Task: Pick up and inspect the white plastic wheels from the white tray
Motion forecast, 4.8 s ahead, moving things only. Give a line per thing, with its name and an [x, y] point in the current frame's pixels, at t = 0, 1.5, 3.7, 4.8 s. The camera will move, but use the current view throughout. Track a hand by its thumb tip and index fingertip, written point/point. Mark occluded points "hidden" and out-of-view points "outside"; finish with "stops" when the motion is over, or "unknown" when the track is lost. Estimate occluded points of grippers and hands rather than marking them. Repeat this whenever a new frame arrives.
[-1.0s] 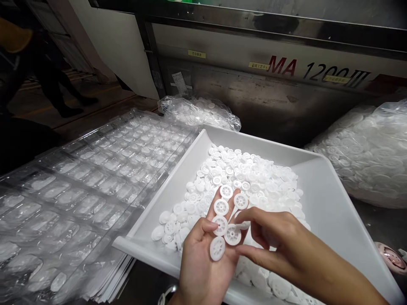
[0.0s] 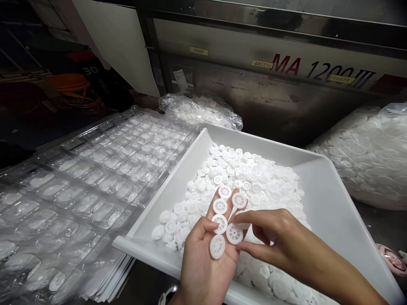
handful of white plastic wheels: [228, 222] [231, 220] [258, 197] [237, 246]
left hand: [223, 218]/[222, 190] [225, 218]/[223, 193] [255, 224]/[262, 199] [205, 215]/[198, 187]
right hand: [242, 247]/[230, 229] [257, 235]/[259, 230] unknown

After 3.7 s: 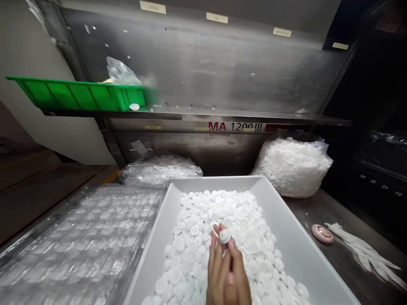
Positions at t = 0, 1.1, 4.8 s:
handful of white plastic wheels: [225, 237] [221, 288] outside
left hand: [226, 261]/[229, 237] [190, 274]/[180, 252] unknown

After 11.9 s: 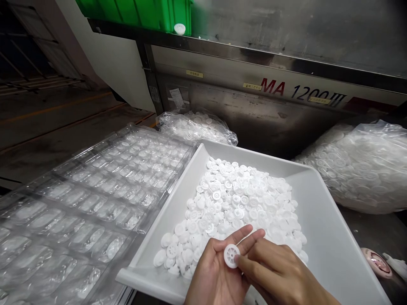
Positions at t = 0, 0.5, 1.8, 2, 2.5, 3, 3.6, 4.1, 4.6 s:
handful of white plastic wheels: [232, 256] [233, 257] [247, 261] [246, 258] [243, 254] [240, 250] [238, 249] [238, 247] hidden
left hand: [230, 238]/[253, 228] [231, 240]/[253, 229] [244, 249]/[251, 221] [244, 247]/[247, 222] [242, 243]/[240, 222] [236, 242]/[239, 219] [226, 238]/[238, 218] [229, 244]/[239, 219] unknown
right hand: [249, 272]/[234, 264] outside/[235, 265] [265, 257]/[251, 227] [259, 252]/[247, 230] [259, 245]/[251, 225] [272, 234]/[264, 216] [280, 229]/[272, 210] [277, 231]/[268, 209] [286, 246]/[263, 216]

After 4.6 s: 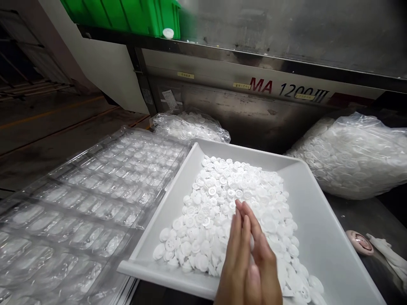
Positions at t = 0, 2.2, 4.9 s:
right hand: [271, 226]/[252, 203] [334, 267]/[318, 224] [278, 241]/[280, 249]

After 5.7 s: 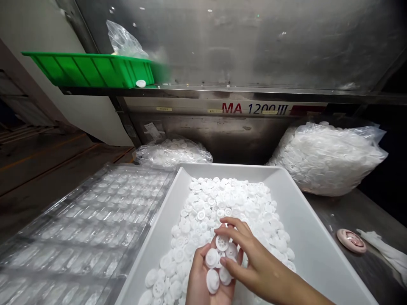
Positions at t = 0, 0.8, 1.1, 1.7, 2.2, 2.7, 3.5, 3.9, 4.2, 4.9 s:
left hand: [218, 241]/[221, 228] [209, 246]/[218, 229] [210, 245]/[218, 230] [208, 247]/[218, 230] [205, 248]/[214, 231] [208, 249]/[213, 229] [203, 249]/[211, 228] [202, 250]/[209, 231] [200, 250]/[208, 231] [202, 249]/[209, 226]
right hand: [224, 263]/[215, 234] [234, 255]/[231, 242] [232, 255]/[228, 249] [240, 244]/[235, 249] [237, 247]/[237, 245] [234, 274]/[219, 267] [240, 252]/[245, 271] [242, 256]/[242, 264] [243, 254]/[241, 259] [232, 267]/[232, 255]

